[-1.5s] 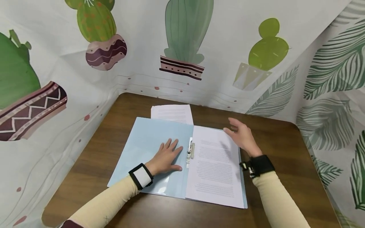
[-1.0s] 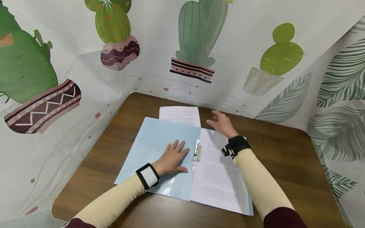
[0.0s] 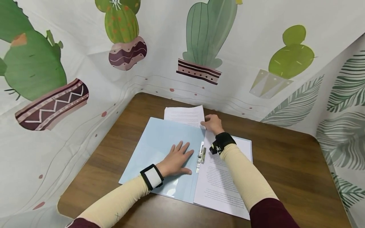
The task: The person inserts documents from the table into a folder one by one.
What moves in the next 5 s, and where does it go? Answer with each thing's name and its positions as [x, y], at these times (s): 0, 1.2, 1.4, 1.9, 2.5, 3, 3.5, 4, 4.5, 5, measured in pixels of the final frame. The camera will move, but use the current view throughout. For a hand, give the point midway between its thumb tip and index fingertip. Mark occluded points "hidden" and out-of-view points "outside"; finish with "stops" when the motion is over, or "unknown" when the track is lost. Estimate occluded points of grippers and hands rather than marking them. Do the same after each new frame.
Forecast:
white printed document: [185, 117] [187, 110] [192, 108] [215, 91] [262, 103] [270, 134] [263, 150] [252, 158] [241, 165] [233, 169]
right hand: [201, 120] [204, 109] [208, 102] [235, 87] [289, 94] [297, 125] [288, 141] [276, 147] [263, 152] [254, 156]

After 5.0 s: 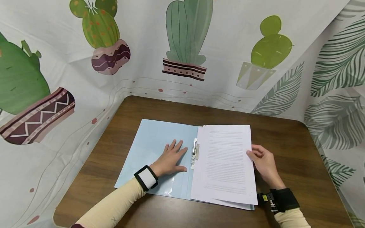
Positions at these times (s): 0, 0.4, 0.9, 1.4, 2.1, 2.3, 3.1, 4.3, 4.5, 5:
right hand: [245, 148] [242, 150] [240, 150] [240, 151] [239, 152] [240, 152] [230, 171] [228, 176] stops

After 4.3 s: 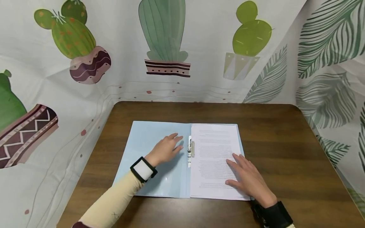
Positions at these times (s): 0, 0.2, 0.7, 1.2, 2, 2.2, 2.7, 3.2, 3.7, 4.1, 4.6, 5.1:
left hand: [181, 142] [186, 137] [189, 138] [188, 146] [188, 156] [189, 157] [189, 158] [189, 158] [189, 159] [189, 159] [179, 151] [130, 149]

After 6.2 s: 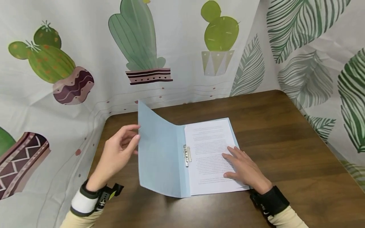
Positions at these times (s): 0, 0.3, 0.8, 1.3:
light blue folder with metal clip: [175, 156] [181, 154] [210, 154] hidden
left hand: [138, 133] [167, 129] [202, 151] unknown

